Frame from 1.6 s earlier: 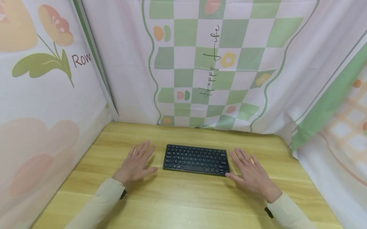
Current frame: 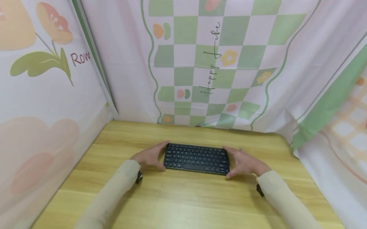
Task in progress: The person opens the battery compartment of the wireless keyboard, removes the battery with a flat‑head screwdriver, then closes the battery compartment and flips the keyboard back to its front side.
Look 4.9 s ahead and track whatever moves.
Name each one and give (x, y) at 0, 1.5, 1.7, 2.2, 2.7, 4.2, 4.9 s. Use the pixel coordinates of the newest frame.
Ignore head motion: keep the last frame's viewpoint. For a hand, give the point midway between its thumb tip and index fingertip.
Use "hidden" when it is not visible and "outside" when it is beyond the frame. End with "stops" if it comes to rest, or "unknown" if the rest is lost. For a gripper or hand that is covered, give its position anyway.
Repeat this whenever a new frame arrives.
black wireless keyboard: (197, 158) (189, 141) (186, 137) (189, 135) (190, 135) (221, 159) (221, 163)
left hand: (175, 155) (180, 122) (186, 114) (201, 111) (204, 111) (197, 153) (197, 157)
right hand: (233, 161) (237, 151) (236, 146) (228, 119) (204, 109) (262, 156) (261, 163)

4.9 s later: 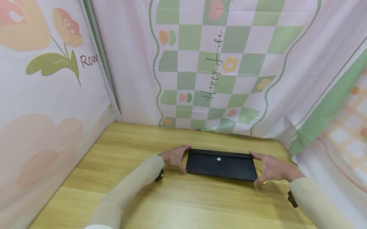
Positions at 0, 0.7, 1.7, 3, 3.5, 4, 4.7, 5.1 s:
black wireless keyboard: (221, 165) (203, 160) (196, 163) stops
black battery cover: (241, 155) (223, 151) (214, 154) (213, 154) (213, 154) (213, 154) (214, 153) (218, 150)
left hand: (197, 159) (181, 156) (174, 159) (175, 158) unknown
right hand: (260, 167) (240, 161) (230, 165) (220, 154) (220, 154) (221, 153) (222, 153) (228, 149)

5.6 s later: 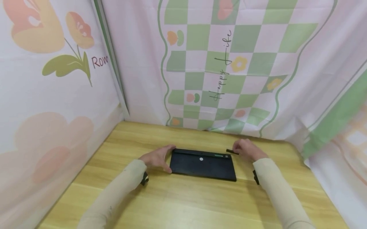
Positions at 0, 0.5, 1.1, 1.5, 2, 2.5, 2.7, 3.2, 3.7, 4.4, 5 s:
yellow-handled screwdriver: (267, 173) (267, 173) (267, 173) (267, 173) (267, 173) (264, 171) (264, 171) (264, 170) (264, 169) (263, 164) (252, 157)
right hand: (242, 151) (241, 152) (250, 150) (260, 156) (268, 169) (270, 171) (269, 172) (268, 172) (270, 170) (269, 168) (257, 160)

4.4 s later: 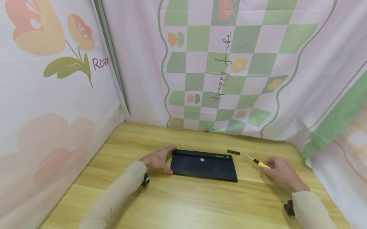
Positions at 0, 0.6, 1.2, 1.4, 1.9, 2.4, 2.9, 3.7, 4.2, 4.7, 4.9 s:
yellow-handled screwdriver: (263, 165) (251, 158) (242, 154) (241, 153) (236, 151) (233, 151) (231, 151) (239, 149) (242, 153) (245, 154) (248, 154)
right hand: (270, 168) (258, 160) (248, 156) (247, 155) (243, 154) (241, 153) (242, 150) (244, 152) (249, 154) (252, 155) (256, 155)

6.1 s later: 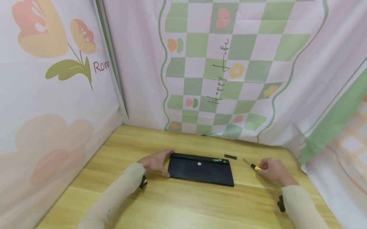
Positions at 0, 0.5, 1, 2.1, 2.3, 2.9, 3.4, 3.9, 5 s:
yellow-handled screwdriver: (258, 169) (261, 172) (264, 175) stops
green battery: (217, 160) (217, 160) (217, 160) (217, 160) (217, 160) (217, 159) (223, 154) (219, 151) (216, 153)
right hand: (266, 171) (266, 172) (263, 165) (228, 162) (227, 162) (227, 160) (233, 155) (229, 152) (228, 153)

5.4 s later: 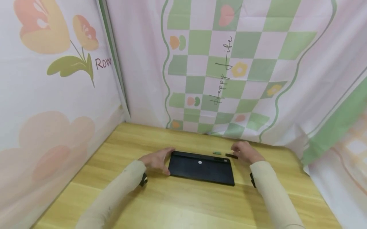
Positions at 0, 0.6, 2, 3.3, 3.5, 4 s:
black battery cover: (232, 156) (231, 156) (220, 157) stops
right hand: (240, 152) (240, 156) (230, 156) (228, 162) (229, 163) (235, 166)

